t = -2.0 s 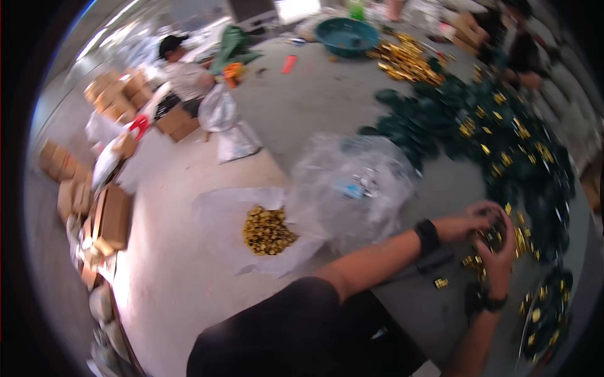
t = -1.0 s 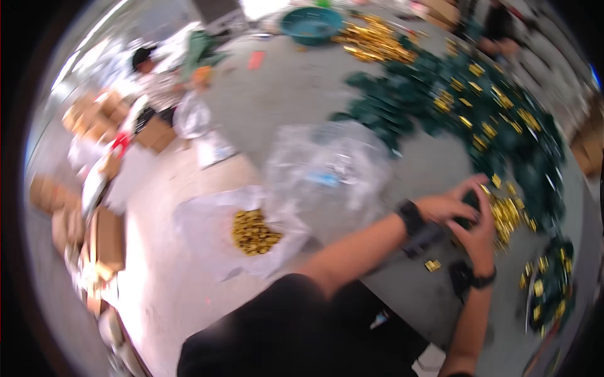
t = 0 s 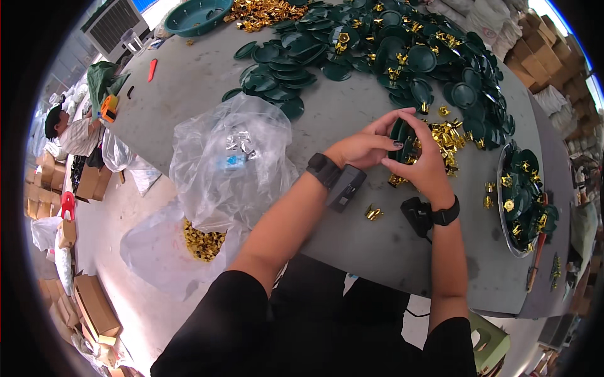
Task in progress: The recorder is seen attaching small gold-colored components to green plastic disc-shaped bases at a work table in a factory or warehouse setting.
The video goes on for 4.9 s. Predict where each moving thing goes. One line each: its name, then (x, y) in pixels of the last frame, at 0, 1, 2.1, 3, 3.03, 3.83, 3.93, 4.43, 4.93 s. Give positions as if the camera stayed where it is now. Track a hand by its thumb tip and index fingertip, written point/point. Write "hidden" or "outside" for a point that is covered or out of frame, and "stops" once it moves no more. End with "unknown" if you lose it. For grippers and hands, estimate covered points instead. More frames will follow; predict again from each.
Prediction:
stack of green plastic discs: (402, 140) (396, 143) (394, 139) (392, 147) (392, 146) (377, 131) (386, 143) (388, 149) (366, 115)
left hand: (399, 148)/(412, 112) (397, 151)/(410, 121) (391, 140)/(404, 112) (392, 146)/(406, 119) (392, 146)/(406, 119) (381, 130)/(401, 102) (389, 141)/(409, 112) (392, 150)/(406, 129) (366, 114)/(377, 88)

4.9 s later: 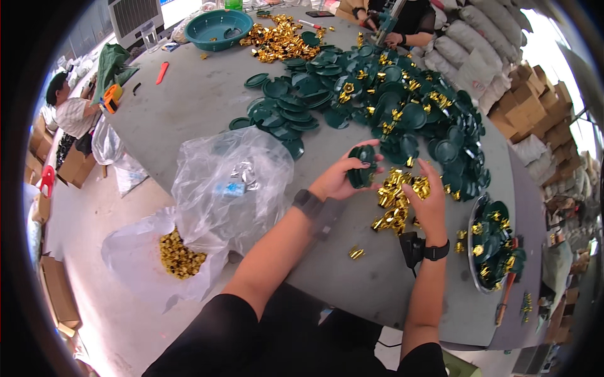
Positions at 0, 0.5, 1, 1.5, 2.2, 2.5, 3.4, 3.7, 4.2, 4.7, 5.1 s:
stack of green plastic discs: (361, 166) (350, 159) (349, 154) (350, 156) (345, 154) (335, 155) (338, 151) (339, 149) (339, 149) (341, 153) (346, 148)
green disc with gold fitting: hidden hidden (378, 106) (395, 113) (521, 231) (510, 235) hidden hidden hidden hidden hidden
green disc with gold fitting: hidden hidden hidden hidden hidden hidden (346, 92) (356, 93) (455, 111) (435, 81) hidden
left hand: (363, 165)/(374, 142) (348, 147)/(350, 138) (348, 145)/(348, 136) (349, 145)/(348, 137) (343, 141)/(348, 133) (337, 144)/(339, 136) (341, 145)/(337, 135) (338, 140)/(336, 132) (338, 142)/(337, 130) (346, 149)/(343, 133) (350, 145)/(347, 131)
right hand: (402, 187)/(419, 159) (392, 127)/(401, 117) (376, 112)/(378, 100) (396, 117)/(399, 113) (522, 231)/(526, 231) (517, 226)/(520, 223) (338, 104)/(346, 89) (351, 99)/(355, 93) (446, 114)/(451, 109) (437, 81)/(438, 75) (398, 133)/(406, 114)

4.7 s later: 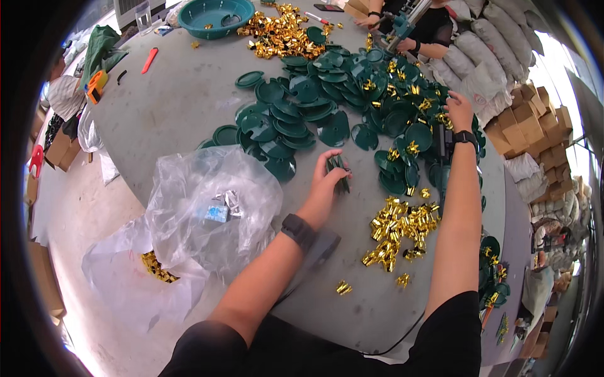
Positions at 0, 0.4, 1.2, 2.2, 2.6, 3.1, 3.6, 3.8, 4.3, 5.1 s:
stack of green plastic discs: (338, 174) (343, 170) (342, 169) (342, 169) (340, 170) (355, 183) (363, 201) (364, 203) (365, 206) (360, 208)
green plastic disc: hidden (411, 145) (410, 144) (418, 173) (419, 178) stops
small gold fitting: hidden hidden hidden hidden hidden hidden (376, 209) (376, 211) (382, 206) (432, 240)
left hand: (344, 171)/(342, 151) (348, 168)/(346, 149) (347, 165)/(344, 149) (348, 165)/(346, 149) (345, 165)/(344, 149) (355, 175)/(370, 163) (367, 200)/(384, 181) (369, 202)/(386, 183) (370, 214)/(390, 189) (372, 208)/(387, 190)
right hand: (448, 100)/(449, 94) (400, 154)/(411, 133) (404, 145)/(408, 137) (411, 185)/(419, 163) (415, 191)/(425, 178) (419, 193)/(427, 186) (381, 220)/(391, 209) (381, 220)/(389, 209) (380, 213)/(385, 206) (434, 245)/(435, 237)

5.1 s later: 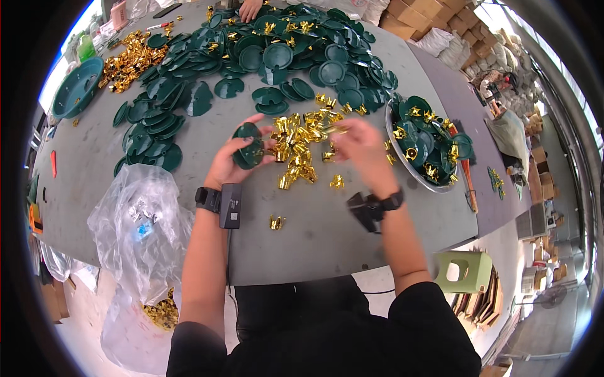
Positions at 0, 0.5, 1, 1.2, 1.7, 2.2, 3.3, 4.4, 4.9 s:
stack of green plastic discs: (248, 146) (239, 141) (239, 141) (240, 140) (252, 140) (254, 147) (262, 146) (264, 135) (255, 140)
small gold fitting: (337, 131) (450, 109) (447, 113) hidden hidden hidden hidden hidden hidden
small gold fitting: (328, 156) (328, 156) (328, 156) (328, 156) (333, 140) (275, 144) (280, 142) (276, 126) (268, 131)
left hand: (253, 138)/(267, 116) (237, 129)/(245, 112) (237, 128)/(244, 113) (236, 126)/(243, 111) (248, 127)/(259, 113) (258, 140)/(271, 118) (272, 141)/(277, 119) (274, 132)/(274, 119) (259, 127)/(266, 119)
right hand: (340, 134)/(340, 127) (453, 108)/(457, 110) (449, 102)/(454, 106) (410, 100)/(412, 93) (325, 150)/(325, 136) (266, 158)/(270, 137) (274, 151)/(274, 135) (278, 132)/(275, 134) (269, 141)/(271, 136)

